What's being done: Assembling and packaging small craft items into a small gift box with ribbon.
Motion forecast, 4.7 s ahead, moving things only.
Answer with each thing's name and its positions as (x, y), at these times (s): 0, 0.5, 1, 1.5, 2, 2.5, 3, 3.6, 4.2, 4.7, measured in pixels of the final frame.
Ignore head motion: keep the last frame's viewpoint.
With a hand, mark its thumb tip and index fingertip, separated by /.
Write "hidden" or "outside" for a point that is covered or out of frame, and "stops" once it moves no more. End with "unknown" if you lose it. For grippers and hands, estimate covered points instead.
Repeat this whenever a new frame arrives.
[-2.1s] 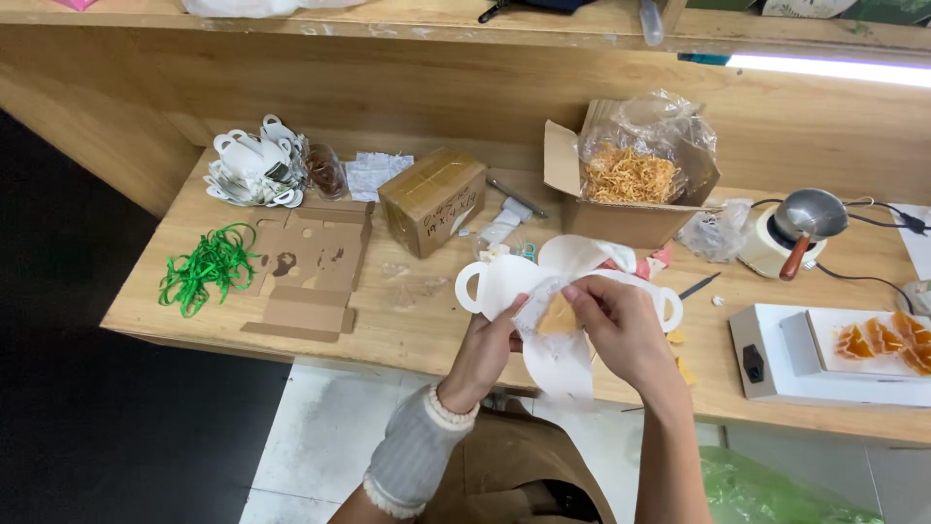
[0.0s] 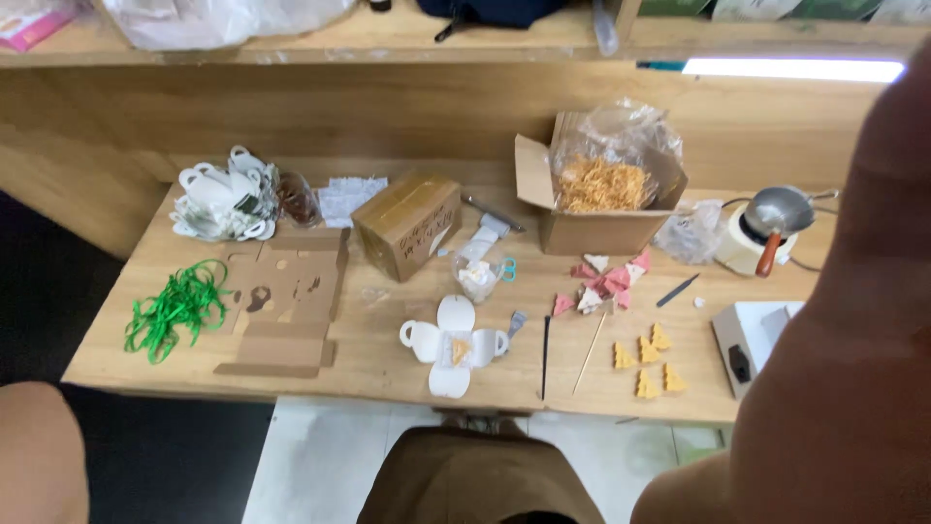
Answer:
green and white folding gift box: (454, 346) (454, 346) (454, 346) (454, 346) (454, 346) (454, 346) (444, 343) (442, 326) (443, 314) (434, 310)
left hand: (151, 202)/(151, 144) (245, 202)/(257, 177) (265, 171)/(308, 139) (455, 293)/(442, 267) (462, 298)/(456, 262) (406, 339)/(395, 326) (439, 380)/(426, 372) (439, 359)/(424, 342) (441, 341)/(438, 339) (454, 335)/(452, 330)

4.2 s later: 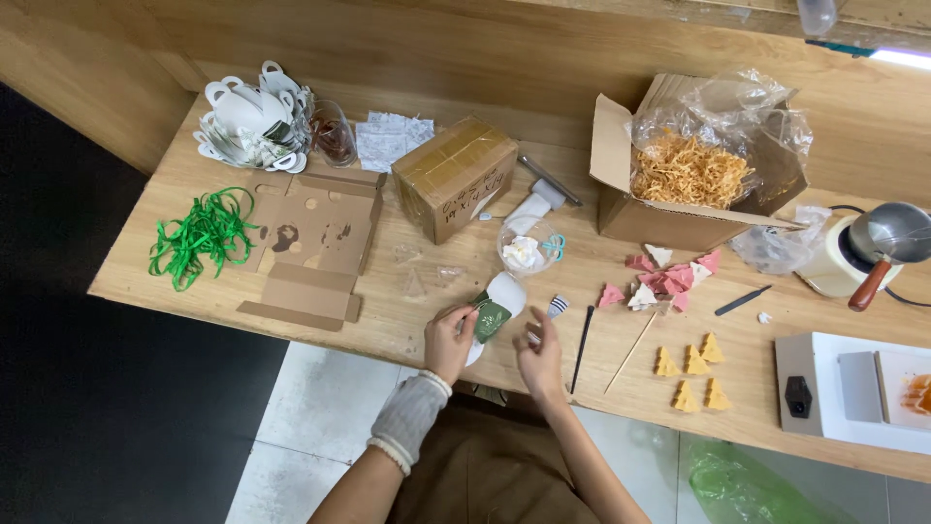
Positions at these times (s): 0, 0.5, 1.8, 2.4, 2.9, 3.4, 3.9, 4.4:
green and white folding gift box: (492, 316) (506, 382) outside (475, 346) (670, 233) stops
wad of shredded paper: hidden hidden hidden hidden hidden (766, 169) (699, 139) (700, 166)
left hand: (475, 312)/(472, 307) (499, 334)/(497, 326) (556, 384)/(539, 368) (463, 343)/(451, 320) (549, 237)/(526, 194) (717, 179)/(714, 170) (680, 112)/(716, 122) (694, 158)/(715, 147)
right hand: (517, 336)/(533, 308) (540, 319)/(522, 288) (574, 358)/(567, 349) (713, 188)/(711, 177) (730, 172)/(727, 175) (769, 156)/(761, 154) (724, 136)/(712, 125) (760, 135)/(758, 114)

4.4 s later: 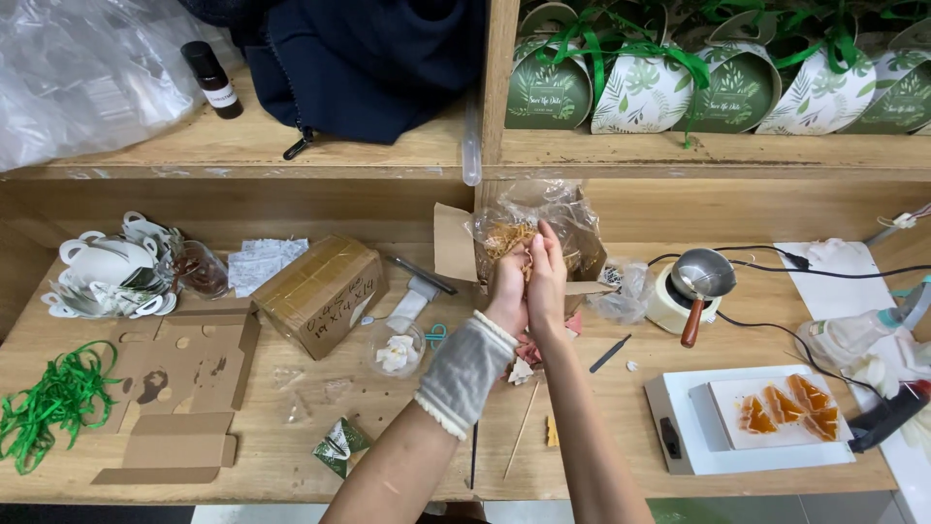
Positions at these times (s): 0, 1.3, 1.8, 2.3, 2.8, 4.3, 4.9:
green and white folding gift box: (343, 448) (343, 448) (343, 448) (364, 464) (366, 500) (430, 446) (402, 411)
wad of shredded paper: (525, 262) hidden hidden (426, 459) (359, 507) hidden hidden
wad of shredded paper: hidden hidden hidden hidden hidden (558, 239) (584, 247)
left hand: (526, 253)/(539, 241) (355, 409)/(400, 375) (300, 409)/(345, 374) (368, 490)/(331, 440) (356, 522)/(348, 453) (438, 458)/(412, 411) (467, 419)/(440, 374)
right hand: (546, 239)/(547, 220) (341, 486)/(335, 432) (355, 464)/(344, 429) (431, 466)/(425, 442) (377, 510)/(363, 500) (561, 228)/(566, 233) (603, 210)/(587, 225)

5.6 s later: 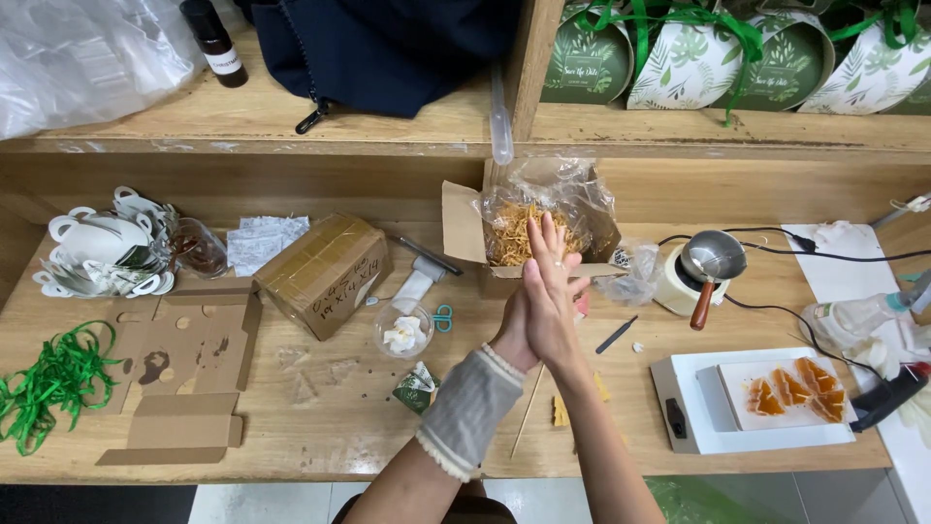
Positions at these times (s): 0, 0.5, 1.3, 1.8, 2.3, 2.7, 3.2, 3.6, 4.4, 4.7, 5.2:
green and white folding gift box: (416, 387) (416, 387) (416, 387) (450, 405) (438, 446) (445, 477) (440, 503) (447, 494) (357, 441) (372, 444) (373, 437)
wad of shredded paper: hidden hidden hidden hidden (469, 445) (452, 453) (457, 453) (449, 454) (364, 409) (385, 407) (382, 403)
thin black stick: (486, 431) (486, 431) (486, 431) (486, 431) (486, 431) (486, 431) (486, 431) (486, 431) (486, 431) (500, 430) (505, 419)
left hand: (539, 258)/(559, 239) (498, 268)/(540, 259) (473, 349)/(482, 337) (450, 419)/(427, 369) (447, 411)/(427, 380) (447, 420)/(446, 395) (452, 435)/(442, 402) (447, 439)/(440, 399) (358, 428)/(340, 392) (380, 429)/(356, 386) (379, 425)/(353, 382)
right hand: (535, 263)/(540, 224) (516, 278)/(508, 242) (499, 364)/(497, 367) (499, 376)/(493, 390) (458, 462)/(448, 434) (478, 465)/(469, 445) outside/(465, 476) (503, 521)/(450, 465) (518, 399)/(526, 400) (505, 419)/(519, 415) (507, 401)/(518, 402)

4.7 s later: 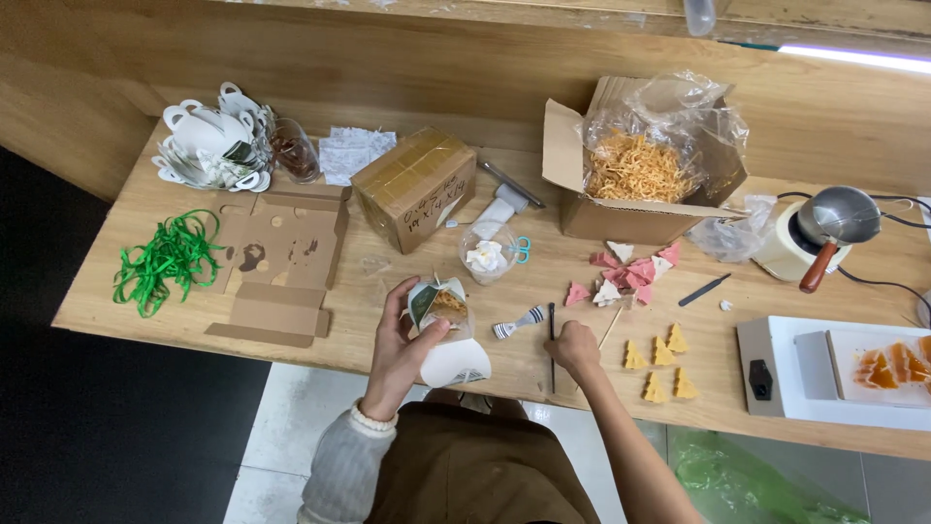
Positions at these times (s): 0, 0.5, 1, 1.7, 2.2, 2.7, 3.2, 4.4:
green and white folding gift box: (444, 327) (445, 321) (392, 321) (451, 334) (511, 349) (509, 357) (509, 363) (504, 348)
wad of shredded paper: (448, 304) (446, 300) (392, 301) (456, 314) (518, 325) (513, 332) stops
thin black stick: (553, 346) (564, 334) (547, 302) (552, 334) stops
wooden skewer: (607, 333) (607, 333) (607, 333) (593, 340) (604, 430) outside outside outside
left hand: (444, 323)/(420, 281) (443, 319)/(418, 277) (391, 321)/(363, 284) (451, 332)/(426, 291) (514, 346)/(489, 291) (514, 356)/(485, 297) (506, 362)/(482, 293) (494, 323)/(478, 282)
right hand: (549, 343)/(563, 342) (555, 326)/(565, 328) (545, 296)/(556, 304) (590, 348)/(594, 358) (566, 347)/(572, 345) (575, 365)/(579, 364) (564, 356)/(568, 355) (556, 379)/(559, 375)

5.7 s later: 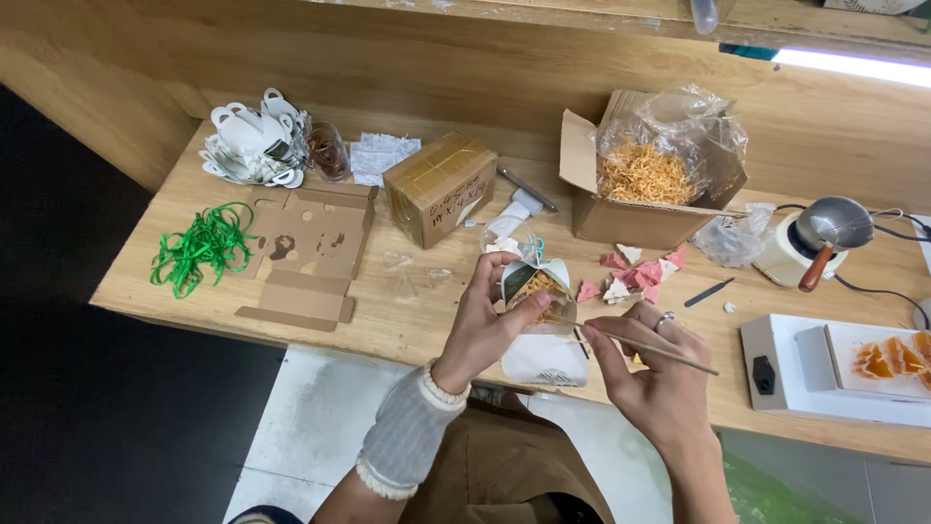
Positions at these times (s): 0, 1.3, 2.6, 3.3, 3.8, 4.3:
green and white folding gift box: (540, 311) (540, 320) (536, 299) (547, 284) (478, 251) (440, 282)
wad of shredded paper: (540, 295) (544, 310) (540, 293) (550, 279) (479, 243) (440, 277)
wooden skewer: (634, 344) (637, 347) (684, 160) (691, 139) (667, 201) (542, 340)
left hand: (545, 297)/(522, 264) (525, 315)/(522, 265) (530, 277)/(523, 253) (541, 262)/(532, 246) (463, 232)/(458, 218) (423, 264)/(420, 250)
right hand: (585, 327)/(590, 321) (589, 340)/(594, 334) (684, 187)/(686, 184) (685, 174)/(690, 176) (648, 224)/(648, 222) (550, 360)/(553, 359)

